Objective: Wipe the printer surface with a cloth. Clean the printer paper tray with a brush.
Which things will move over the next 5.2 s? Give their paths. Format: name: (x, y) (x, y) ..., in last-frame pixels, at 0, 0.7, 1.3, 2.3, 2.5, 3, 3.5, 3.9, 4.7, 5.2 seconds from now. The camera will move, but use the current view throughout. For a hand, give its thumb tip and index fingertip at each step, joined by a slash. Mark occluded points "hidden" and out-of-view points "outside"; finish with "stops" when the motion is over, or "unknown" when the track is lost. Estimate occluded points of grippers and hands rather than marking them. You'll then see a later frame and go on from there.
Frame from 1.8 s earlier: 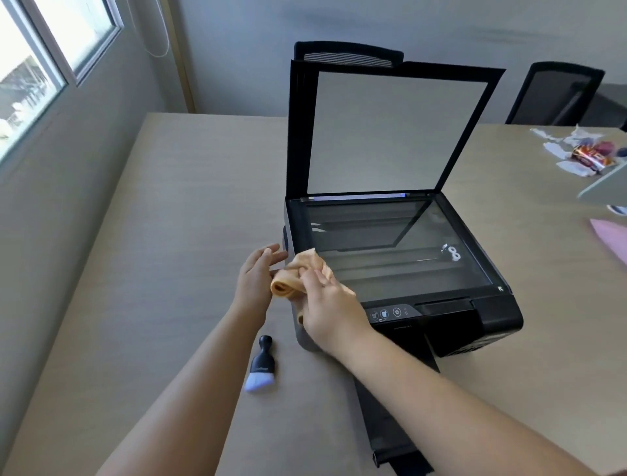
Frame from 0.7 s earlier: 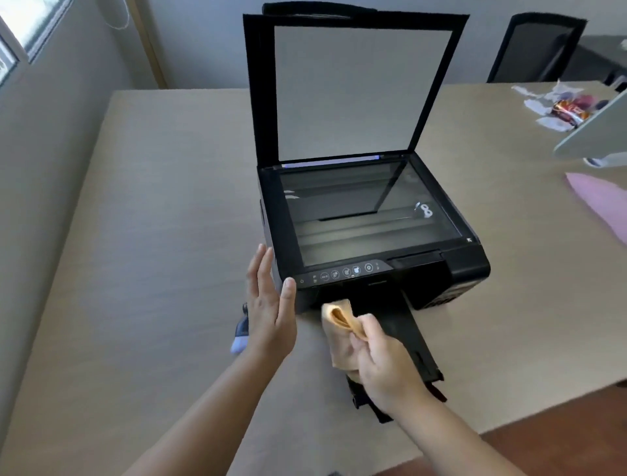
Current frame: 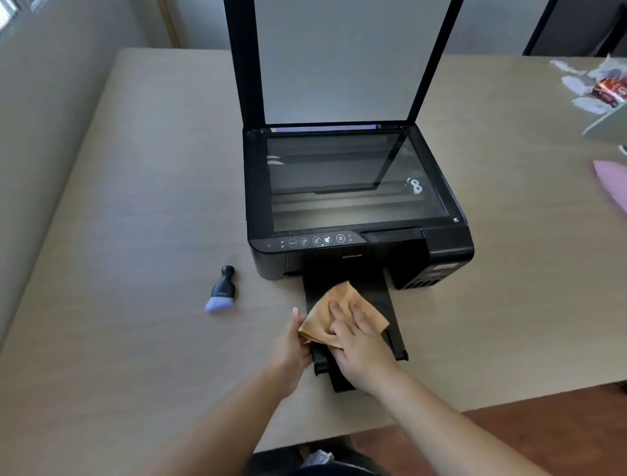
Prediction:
orange cloth: (341, 312) (335, 320) (372, 310) (314, 283) (351, 278) (376, 290) (423, 371) (411, 313) (231, 379) (187, 354)
left hand: (298, 309)/(325, 319) (324, 340)/(322, 329) (304, 340)/(316, 328) (304, 335)/(316, 327) (313, 349)/(316, 330) (313, 347)/(313, 328) (314, 350)/(317, 333) (363, 311)/(381, 309) (170, 358)/(177, 353) (146, 339)/(145, 337)
right hand: (331, 339)/(329, 324) (345, 341)/(312, 322) (377, 329)/(359, 300) (332, 285)/(306, 274) (364, 288)/(348, 270) (378, 309)/(364, 288) (427, 378)/(408, 373) (428, 304)/(407, 287) (245, 351)/(238, 343) (207, 335)/(209, 329)

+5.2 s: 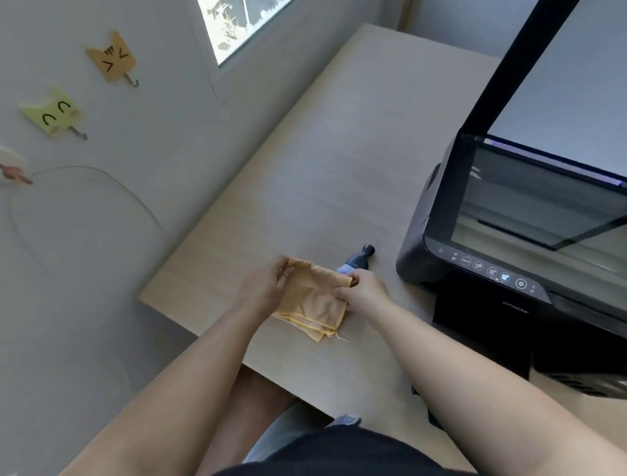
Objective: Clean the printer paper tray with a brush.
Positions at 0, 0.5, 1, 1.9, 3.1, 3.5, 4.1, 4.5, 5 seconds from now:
orange cloth: (312, 297) (303, 284) (315, 268) (320, 274) stops
black brush with lavender bristles: (358, 261) (355, 258) (371, 287) (478, 415) (498, 425) (476, 389) (494, 400) (559, 407) (447, 397)
black paper tray stopper flap: (434, 420) (434, 420) (434, 420) (434, 420) (434, 420) (434, 420) (480, 420) (507, 429) (552, 462)
left hand: (291, 266)/(288, 264) (330, 307)/(333, 273) (340, 290)/(342, 259) (411, 387)/(412, 364) (411, 382)/(418, 361) (411, 381)/(413, 361) (413, 379)/(416, 362) (415, 371)/(415, 361) (417, 374)/(422, 395)
right hand: (333, 292)/(337, 288) (349, 252)/(361, 237) (365, 273)/(369, 256) (487, 414)/(495, 408) (508, 419)/(509, 409) (488, 387)/(489, 378) (508, 396)/(513, 390) (574, 412)/(582, 405) (458, 399)/(457, 390)

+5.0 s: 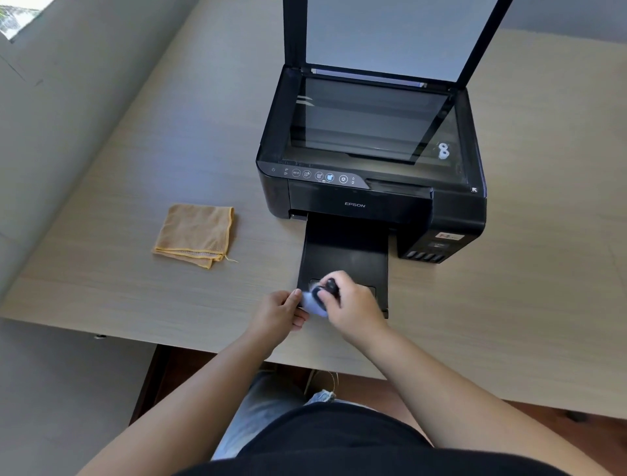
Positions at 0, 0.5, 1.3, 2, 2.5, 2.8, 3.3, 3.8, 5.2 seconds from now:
black brush with lavender bristles: (319, 297) (319, 291) (339, 283) (319, 284) (365, 331) (396, 279) (322, 315) (336, 305) (341, 290)
black paper tray stopper flap: (342, 308) (341, 321) stops
left hand: (297, 290)/(305, 306) (296, 291)/(304, 308) (297, 292)/(303, 307) (297, 291)/(305, 304) (299, 290)/(306, 303) (299, 306)/(296, 284) (299, 308)/(295, 284) (299, 307)/(297, 284) (301, 304)/(302, 290)
right hand: (321, 293)/(321, 286) (319, 286)/(320, 281) (339, 280)/(338, 274) (322, 283)/(319, 275) (365, 333)/(361, 327) (402, 280)/(401, 275) (324, 312)/(321, 309) (342, 297)/(340, 293) (349, 283)/(349, 281)

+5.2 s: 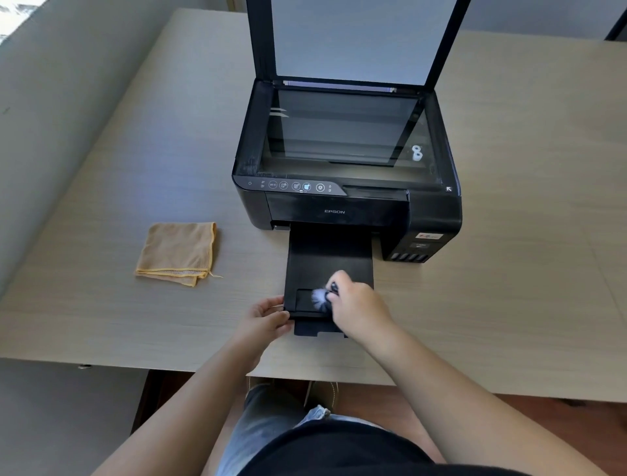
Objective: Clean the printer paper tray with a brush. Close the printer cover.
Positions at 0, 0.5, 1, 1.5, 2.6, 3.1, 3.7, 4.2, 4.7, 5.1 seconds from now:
orange cloth: (178, 251) (178, 251) (178, 251) (178, 251) (144, 234) (149, 222) stops
black brush with lavender bristles: (325, 298) (371, 326) (425, 291) (286, 264) (224, 258) stops
printer scanner cover: (355, 39) (355, 39) (355, 39) (355, 39) (355, 39) (355, 39) outside outside (354, 8) (354, 33)
left hand: (288, 315)/(289, 300) (288, 315)/(288, 299) (286, 315)/(285, 301) (233, 291)/(233, 286) (182, 275)/(184, 255) (220, 128)/(220, 110) outside outside outside outside/(214, 7)
right hand: (334, 290)/(334, 288) (377, 324)/(375, 324) (430, 291)/(423, 286) (299, 268)/(294, 255) (226, 240)/(220, 234) (304, 159)/(287, 154) outside outside outside outside

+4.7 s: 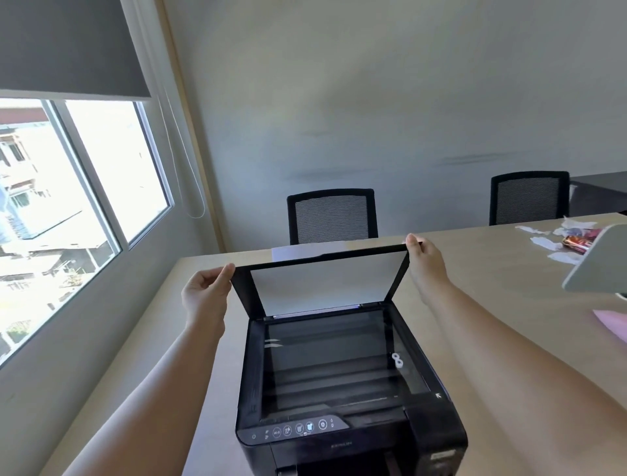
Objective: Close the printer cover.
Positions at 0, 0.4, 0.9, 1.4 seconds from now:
printer scanner cover: (321, 282) (322, 295) (332, 336) (330, 354)
left hand: (231, 264)/(228, 271) (230, 291)/(227, 305) (236, 382)/(232, 385) (245, 422)/(244, 425)
right hand: (411, 236)/(406, 239) (421, 265)/(414, 260) (440, 353)/(439, 333) (429, 394)/(435, 369)

